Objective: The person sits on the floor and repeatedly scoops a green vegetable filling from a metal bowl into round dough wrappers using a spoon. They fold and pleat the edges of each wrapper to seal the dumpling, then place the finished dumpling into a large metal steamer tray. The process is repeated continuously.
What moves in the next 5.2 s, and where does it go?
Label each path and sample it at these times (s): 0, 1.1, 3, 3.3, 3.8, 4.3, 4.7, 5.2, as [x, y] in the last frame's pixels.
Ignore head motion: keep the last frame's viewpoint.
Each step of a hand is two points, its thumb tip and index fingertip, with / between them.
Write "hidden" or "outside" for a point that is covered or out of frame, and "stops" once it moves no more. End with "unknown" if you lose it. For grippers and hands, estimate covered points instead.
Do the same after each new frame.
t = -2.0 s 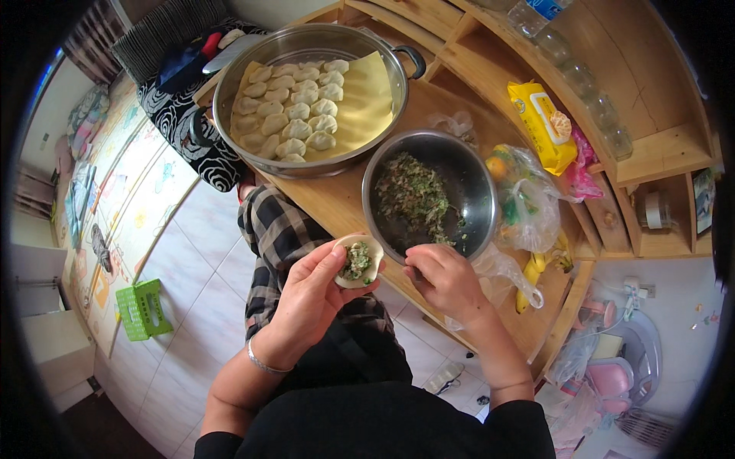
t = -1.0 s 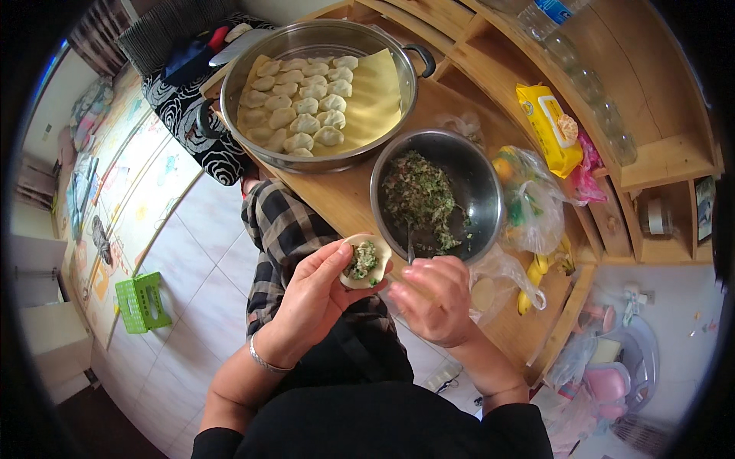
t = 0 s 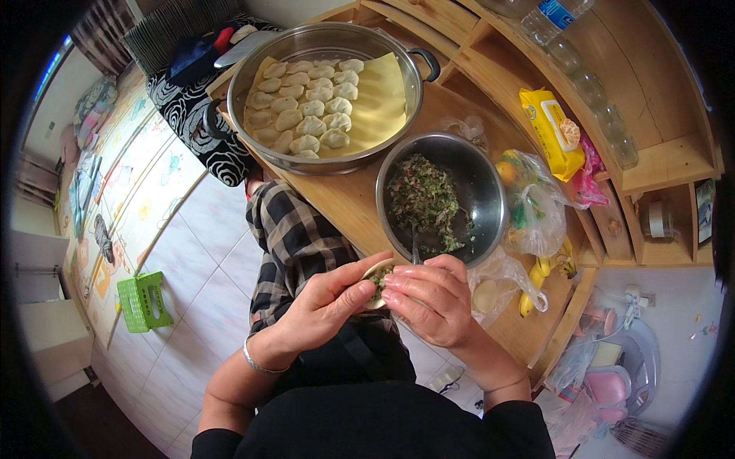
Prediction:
dumpling with green filling: [380, 282] [385, 292] [360, 301] [361, 292] [356, 289] [358, 294] [350, 292] [364, 306]
left hand: [370, 282]/[386, 257] [370, 293]/[392, 273] [378, 346]/[379, 259] [380, 325]/[372, 249] [374, 316]/[366, 245] [320, 271]/[359, 245] [318, 273]/[352, 240] [332, 284]/[364, 252]
right hand: [395, 303]/[388, 293] [382, 299]/[391, 278] [376, 304]/[371, 283] [371, 300]/[366, 279] [368, 297]/[358, 271] [351, 340]/[364, 254] [349, 322]/[362, 287] [342, 339]/[352, 240]

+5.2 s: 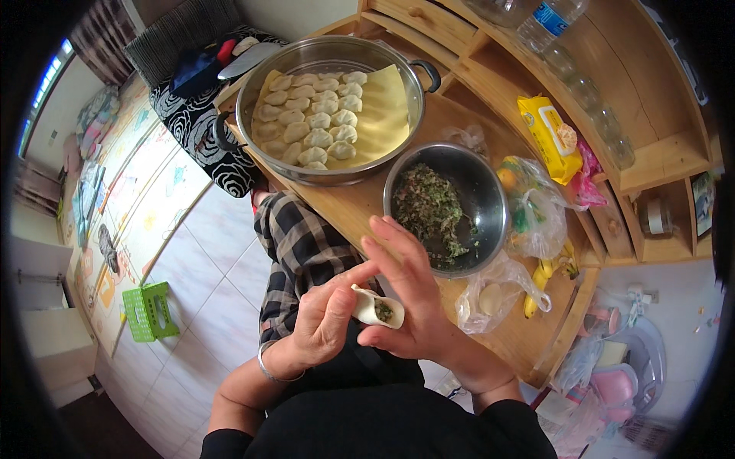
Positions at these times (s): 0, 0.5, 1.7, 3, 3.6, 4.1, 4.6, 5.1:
dumpling with green filling: [377, 309] [369, 307] hidden [292, 326] [291, 302] [300, 282] [341, 150] [345, 164]
left hand: [346, 288]/[375, 258] [347, 303]/[362, 260] [374, 321]/[371, 312] [301, 290]/[339, 295] [315, 303]/[317, 262] [315, 287]/[305, 275] [294, 269]/[279, 233] [276, 248]/[271, 223]
right hand: [357, 340]/[364, 247] [346, 323]/[335, 263] [369, 331]/[329, 283] [303, 352]/[289, 244] [326, 301]/[328, 284] [325, 291]/[323, 277] [369, 155]/[369, 149] [357, 165]/[362, 165]

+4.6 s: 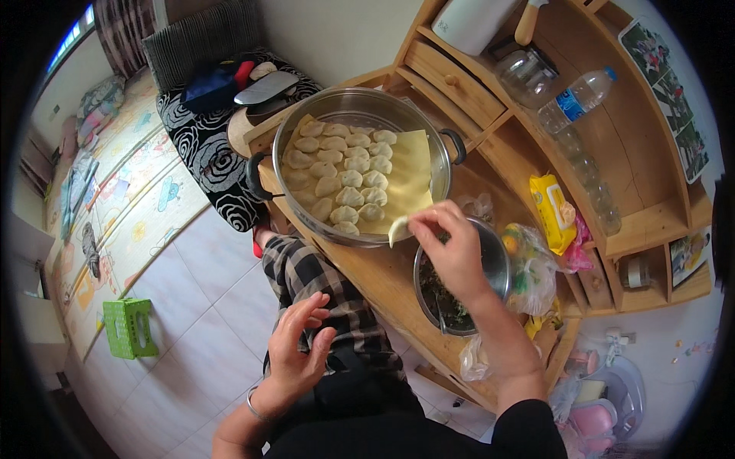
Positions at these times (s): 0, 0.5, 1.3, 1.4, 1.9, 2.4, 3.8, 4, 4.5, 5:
dumpling with green filling: [400, 231] [375, 227] stops
round dough wrapper: hidden hidden hidden hidden hidden hidden [472, 357] [436, 354] [423, 355] [415, 354]
left hand: [332, 330]/[321, 296] [303, 303]/[300, 277] [300, 297]/[298, 276] [301, 300]/[300, 277] [335, 336]/[343, 321] [357, 351]/[368, 339] [404, 373]/[416, 363] [415, 372]/[428, 360] [413, 379]/[415, 359] [408, 377]/[414, 362]
right hand: [411, 230]/[411, 224] [381, 226]/[384, 226] [390, 223]/[391, 217] [394, 221]/[395, 214] [508, 291]/[509, 280] [486, 352]/[491, 342] [488, 360]/[489, 349] [448, 364]/[448, 350] [428, 379]/[430, 351] [417, 379]/[421, 358]

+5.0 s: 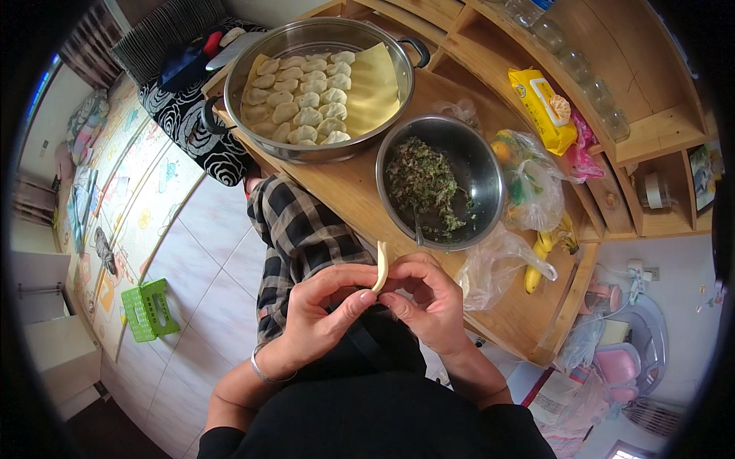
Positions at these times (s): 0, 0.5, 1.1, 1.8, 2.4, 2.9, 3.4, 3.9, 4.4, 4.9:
metal spoon: [418, 227] [418, 227] [418, 227] [418, 227] [418, 227] [480, 194] [467, 206] [468, 200] [458, 220] [448, 224]
round dough wrapper: [379, 267] [376, 268] [356, 263] [363, 276] [360, 272] [361, 266] stops
round dough wrapper: [385, 267] [381, 268] [389, 275] [489, 275] hidden hidden hidden hidden hidden hidden
left hand: [371, 296]/[378, 278] [367, 293]/[377, 285] [346, 274]/[358, 261] [347, 279]/[360, 265] [347, 273]/[360, 264] [349, 265]/[359, 258] stops
right hand: [385, 301]/[389, 273] [378, 302]/[387, 273] [405, 279]/[401, 265] [495, 263]/[499, 256] [423, 226]/[417, 223] [483, 205]/[480, 193] [465, 215]/[462, 204] [470, 213]/[464, 204] [460, 229]/[453, 221] [451, 234]/[445, 226]

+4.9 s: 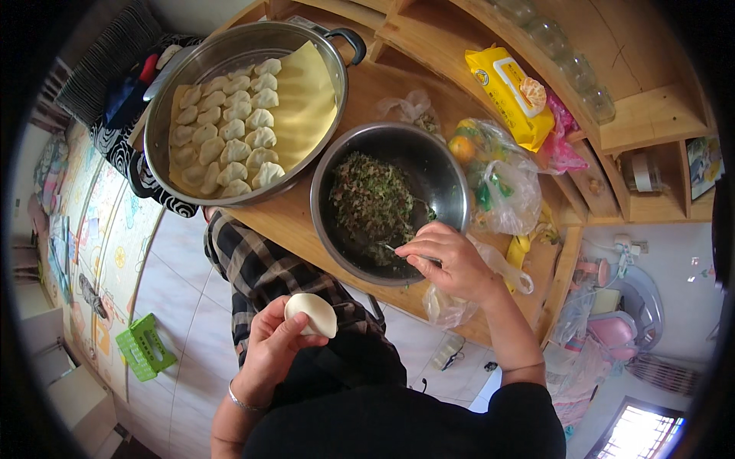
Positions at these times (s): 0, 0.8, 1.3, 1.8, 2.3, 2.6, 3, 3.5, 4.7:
metal spoon: [404, 252] [426, 237] [396, 267] [410, 274] [393, 287] [415, 259] [399, 248] [398, 231] [375, 240]
round dough wrapper: [311, 314] [319, 278] [353, 254] [349, 253] [349, 256] [347, 257] [345, 259] [329, 273] [318, 303]
left hand: [300, 314]/[314, 303] [305, 276]/[323, 265] [331, 252]/[353, 237] [325, 255]/[346, 233] [337, 262]/[350, 236] [335, 261]/[349, 237] [332, 262]/[346, 238] [311, 275]/[332, 253] [299, 303]/[320, 275]
right hand: [411, 260]/[403, 251] [451, 228]/[431, 228] [407, 288]/[402, 269] [420, 296]/[415, 278] [399, 307]/[396, 289] [419, 286]/[419, 266] [401, 269]/[400, 248] [388, 227]/[383, 210] [397, 262]/[379, 252]

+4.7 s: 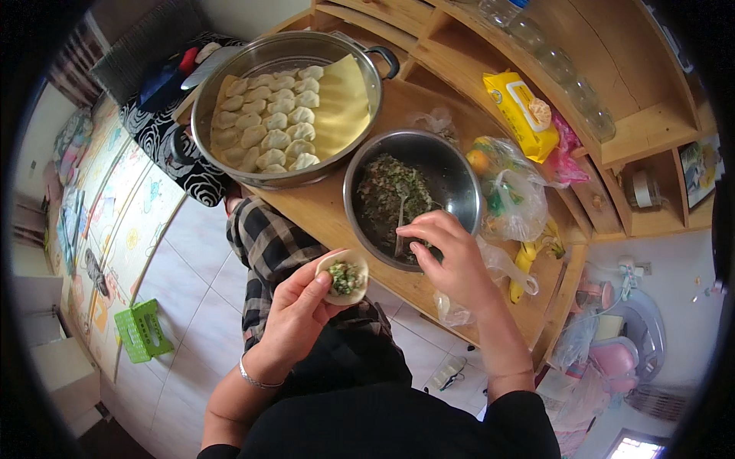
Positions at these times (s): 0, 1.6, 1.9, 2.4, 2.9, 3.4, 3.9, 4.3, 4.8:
metal spoon: [401, 224] [416, 236] [423, 233] [416, 226] [388, 271] [383, 277] [414, 205] [402, 233] [398, 228]
round dough wrapper: [342, 277] hidden [330, 270] [330, 262] [351, 249] [353, 247] [347, 254] [345, 264] [343, 278]
right hand: [417, 250]/[402, 236] [425, 245]/[417, 239] [421, 241]/[415, 235] [440, 225]/[428, 221] [396, 293]/[390, 280] [391, 303]/[383, 292] [415, 226]/[414, 206] [407, 235]/[401, 213] [365, 308]/[355, 310]

